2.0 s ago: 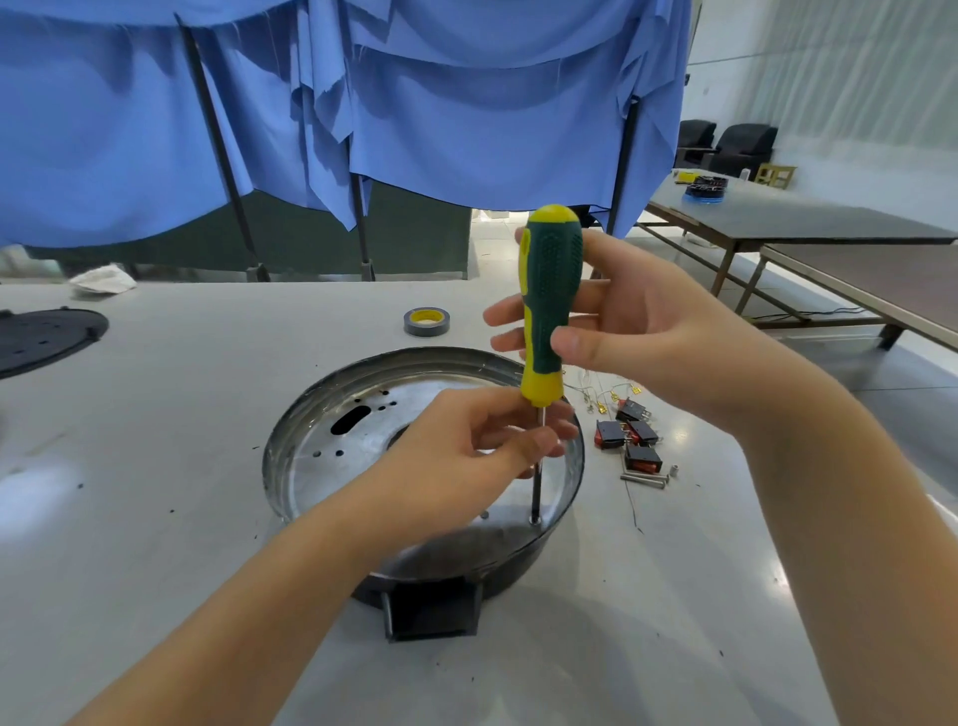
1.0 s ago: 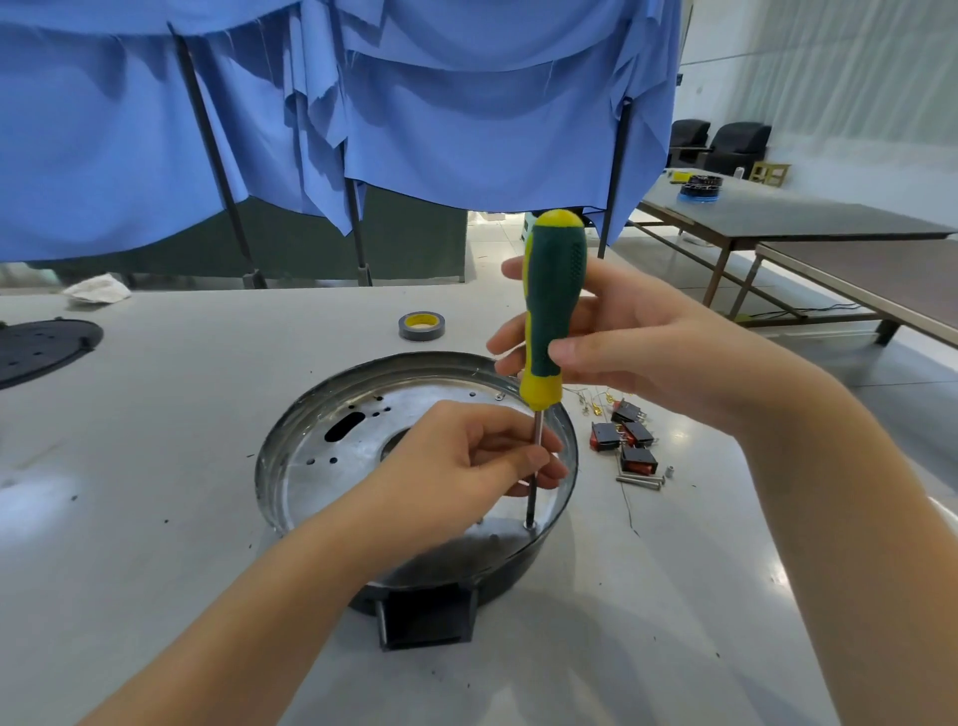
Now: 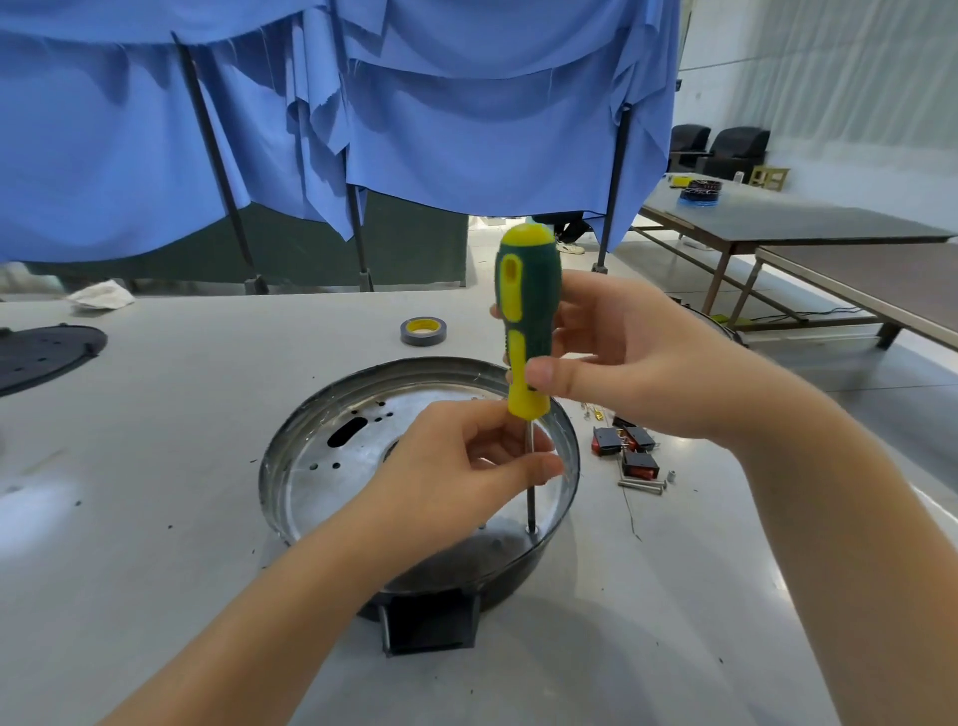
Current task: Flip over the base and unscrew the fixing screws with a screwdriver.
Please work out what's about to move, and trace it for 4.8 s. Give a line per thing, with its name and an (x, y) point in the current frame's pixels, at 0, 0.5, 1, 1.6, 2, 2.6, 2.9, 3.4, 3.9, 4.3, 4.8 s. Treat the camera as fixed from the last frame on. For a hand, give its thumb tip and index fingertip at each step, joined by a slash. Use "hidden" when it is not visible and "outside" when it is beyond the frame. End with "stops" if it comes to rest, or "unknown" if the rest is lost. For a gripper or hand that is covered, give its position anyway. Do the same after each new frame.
green and yellow screwdriver: (528, 359) (534, 358) (533, 356) (548, 353) (548, 352) (554, 350) (545, 352) (550, 351) (545, 352) (530, 351) (545, 350)
left hand: (556, 460)/(553, 450) (561, 460)/(545, 440) (561, 461)/(541, 450) (558, 461)/(548, 450) (548, 462)/(564, 451) (545, 458)/(570, 437) (559, 471)/(549, 459) (560, 465)/(548, 453) (560, 467)/(545, 454) (550, 450)/(549, 442) (561, 464)/(547, 454)
right hand: (518, 372)/(493, 314) (507, 388)/(493, 336) (505, 386)/(485, 349) (504, 384)/(487, 326) (537, 383)/(505, 299) (541, 385)/(510, 311) (519, 399)/(488, 314) (528, 396)/(502, 309) (518, 395)/(489, 314) (525, 375)/(500, 305) (516, 382)/(496, 318)

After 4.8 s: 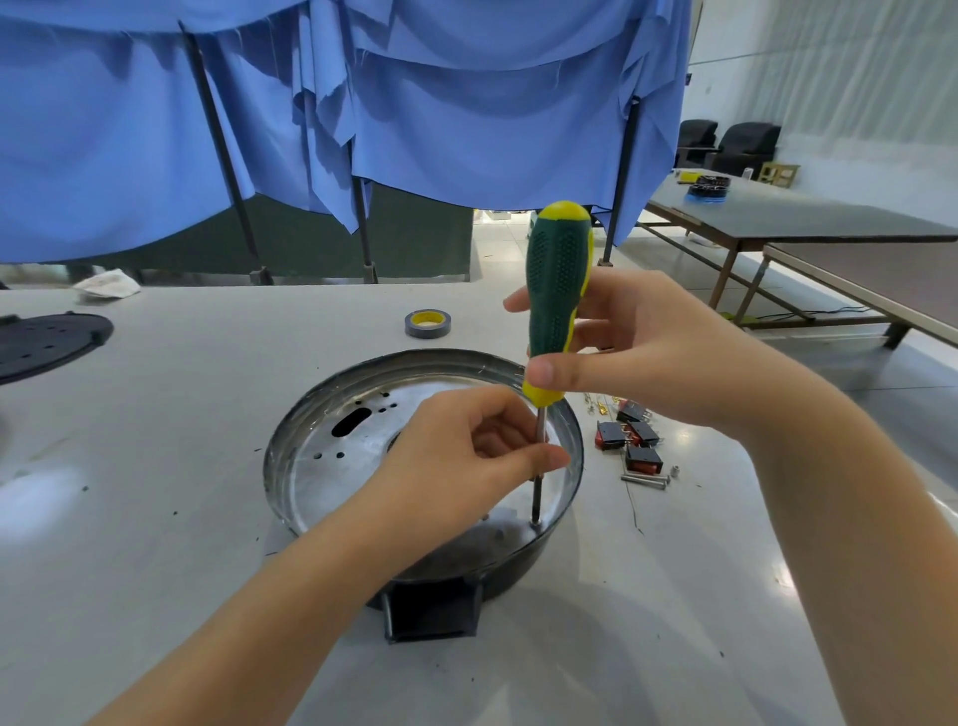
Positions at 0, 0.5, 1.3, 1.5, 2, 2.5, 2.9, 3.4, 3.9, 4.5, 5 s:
green and yellow screwdriver: (549, 341) (539, 341) (529, 311) (471, 300) (470, 337) (470, 342) (472, 341) (477, 349) (487, 356) (488, 356) (534, 356)
long silver screw: (536, 524) (536, 524) (536, 524) (536, 524) hidden hidden hidden (542, 486) (632, 430) (647, 490) (649, 497)
left hand: (564, 456)/(550, 446) (557, 463)/(543, 452) (514, 405)/(538, 397) (484, 390)/(499, 384) (489, 402)/(495, 398) (489, 404)/(494, 401) (488, 405)/(492, 403) (494, 411)/(498, 409) (499, 420)/(503, 418) (502, 420)/(505, 419) (534, 435)/(535, 428)
right hand: (521, 372)/(501, 308) (528, 383)/(503, 297) (529, 368)/(515, 300) (516, 435)/(524, 423) (503, 508)/(523, 499) (509, 506)/(538, 500) (502, 510)/(526, 503) (541, 461)/(534, 474) (645, 418)/(641, 424) (666, 479)/(672, 484) (498, 331)/(506, 314)

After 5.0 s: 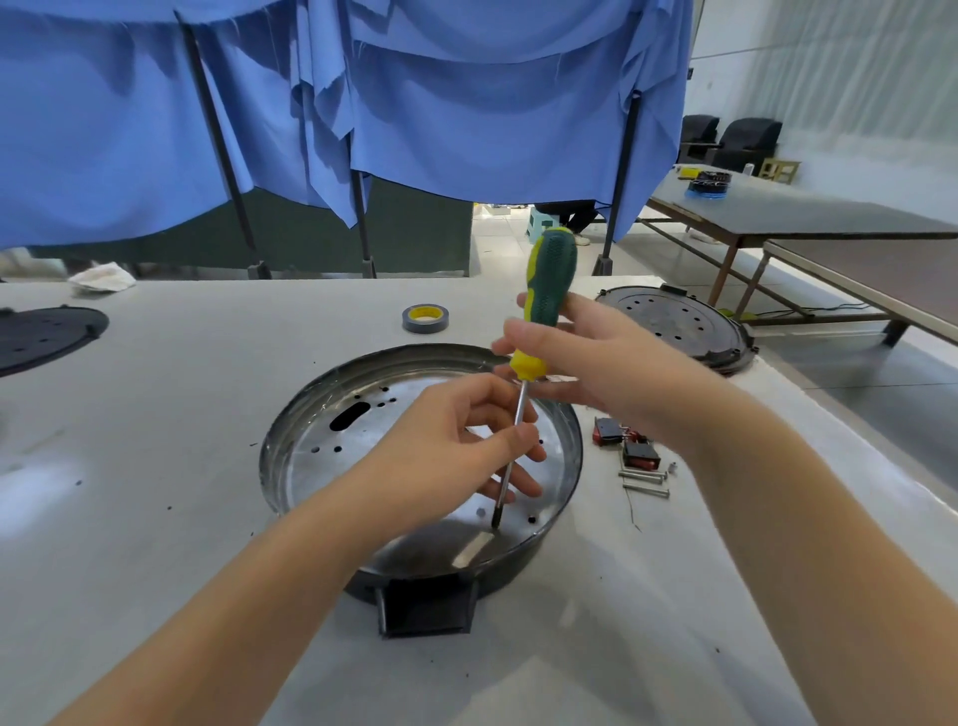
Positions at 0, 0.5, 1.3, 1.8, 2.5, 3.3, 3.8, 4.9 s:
green and yellow screwdriver: (531, 350) (616, 308) (614, 346) (592, 426) (512, 506) (673, 424) (676, 417) (570, 425)
round black base with metal plate: (421, 464) (421, 464) (404, 437) (416, 413) (410, 405) (392, 433) (394, 446) (394, 492)
left hand: (531, 431)/(533, 424) (591, 581)/(535, 511) (504, 474)/(450, 467) (455, 421)/(420, 425) (447, 405)/(426, 412) (494, 470)/(438, 461) (496, 489)/(441, 473) (539, 595)/(469, 552)
right hand: (496, 326)/(503, 308) (580, 260)/(572, 261) (561, 311)/(567, 311) (530, 461)/(561, 460) (505, 549)/(513, 508) (666, 478)/(685, 454) (659, 470)/(688, 451) (547, 464)/(575, 472)

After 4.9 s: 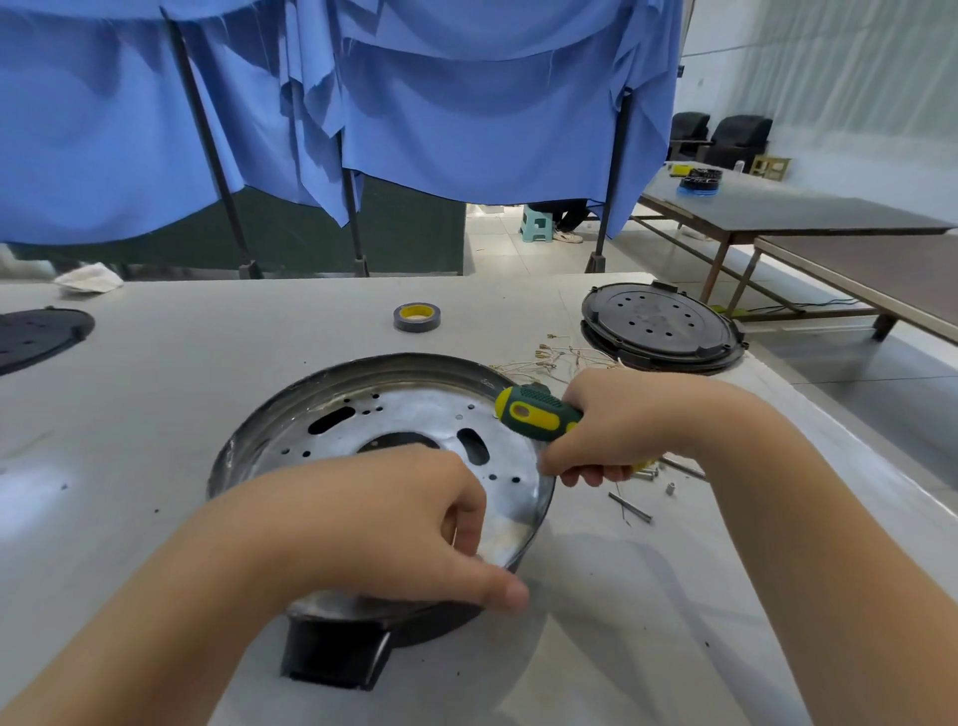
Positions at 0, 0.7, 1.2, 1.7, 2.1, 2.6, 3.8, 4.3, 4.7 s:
green and yellow screwdriver: (560, 422) (564, 387) (564, 376) (581, 399) (567, 401) (570, 419) (614, 337) (568, 355) (570, 355)
round black base with metal plate: (383, 491) (395, 510) (404, 519) (418, 522) (416, 523) (408, 523) (394, 509) stops
left hand: (528, 592)/(459, 550) (490, 494)/(447, 481) (482, 513)/(439, 518) (484, 531)/(441, 531) (497, 540)/(431, 522) (511, 532)/(444, 519) (497, 530)/(461, 485) (541, 546)/(544, 476) (537, 549)/(538, 492)
right hand: (538, 461)/(565, 469) (552, 418)/(559, 419) (526, 401)/(558, 402) (561, 426)/(575, 428) (549, 428)/(559, 422) (564, 455)/(569, 448) (558, 235)/(587, 269) (534, 282)/(538, 302) (535, 283)/(541, 300)

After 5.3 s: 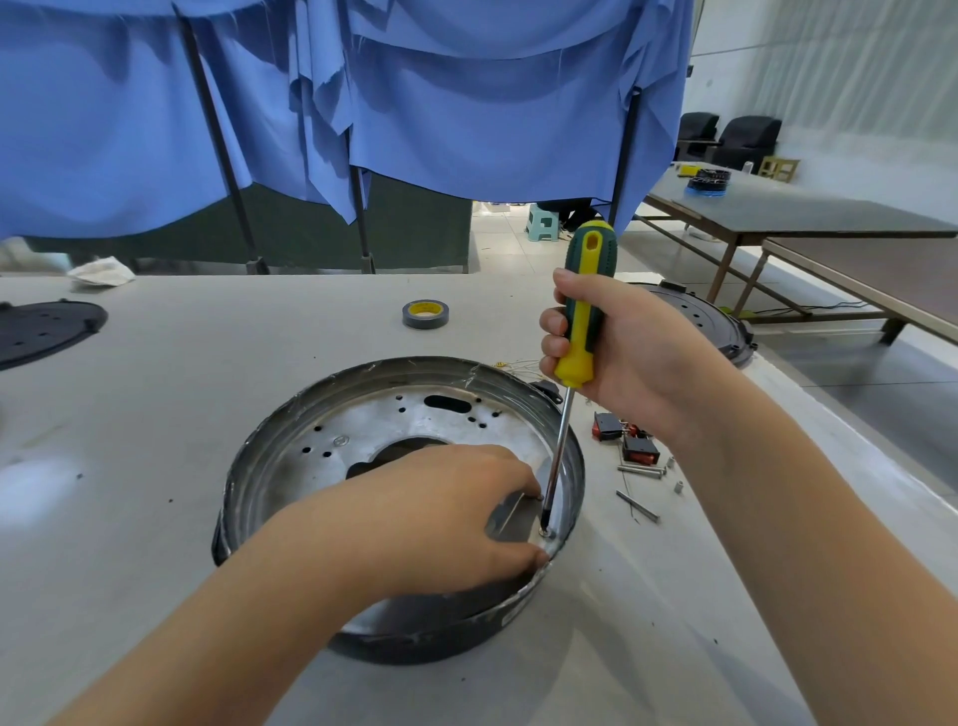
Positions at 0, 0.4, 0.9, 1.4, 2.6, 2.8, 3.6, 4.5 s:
green and yellow screwdriver: (578, 352) (568, 352) (586, 347) (595, 347) (549, 348) (542, 349) (560, 347) (564, 348)
left hand: (551, 544)/(550, 488) (551, 546)/(549, 492) (558, 538)/(541, 501) (559, 537)/(540, 512) (595, 552)/(552, 504) (596, 555)/(542, 519) (553, 457)/(556, 468) (564, 455)/(568, 463)
right hand: (544, 277)/(550, 295) (524, 294)/(528, 303) (556, 380)/(536, 334) (572, 381)/(543, 333) (539, 375)/(511, 321) (544, 365)/(497, 311) (570, 358)/(524, 297) (569, 364)/(519, 270)

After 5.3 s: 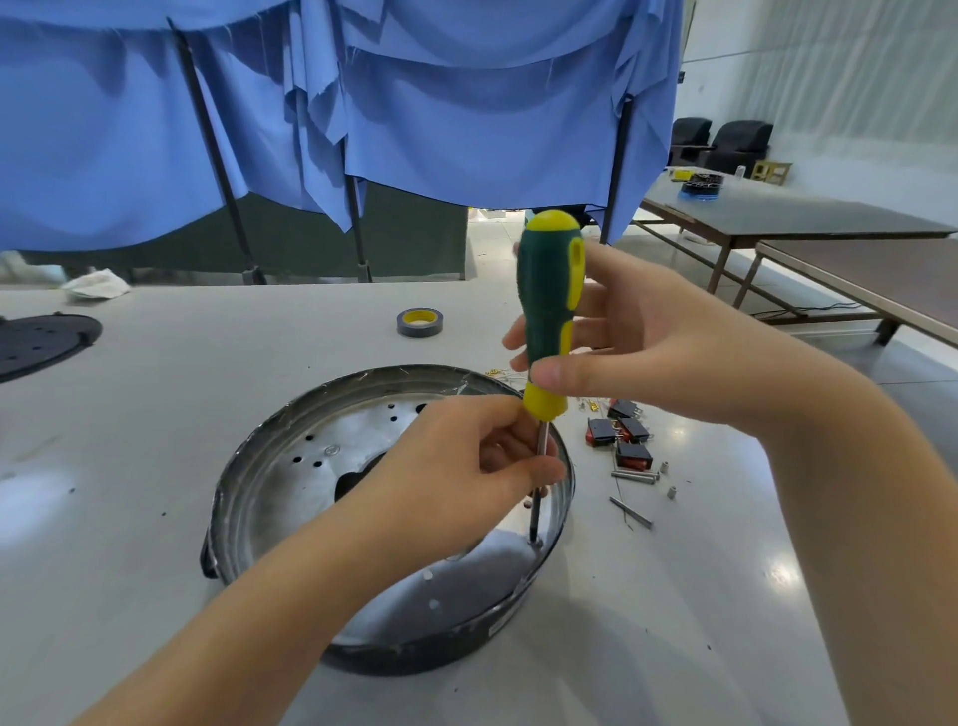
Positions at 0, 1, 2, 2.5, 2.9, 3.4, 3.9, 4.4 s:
left hand: (555, 465)/(554, 461) (554, 470)/(572, 469) (566, 480)/(545, 466) (565, 482)/(554, 466) (551, 479)/(565, 472) (546, 464)/(566, 458) (540, 465)/(568, 453) (560, 467)/(549, 459)
right hand: (534, 382)/(503, 281) (549, 380)/(510, 278) (521, 391)/(501, 289) (524, 402)/(496, 301) (549, 386)/(510, 288) (545, 375)/(506, 287) (544, 376)/(502, 309) (533, 376)/(496, 319)

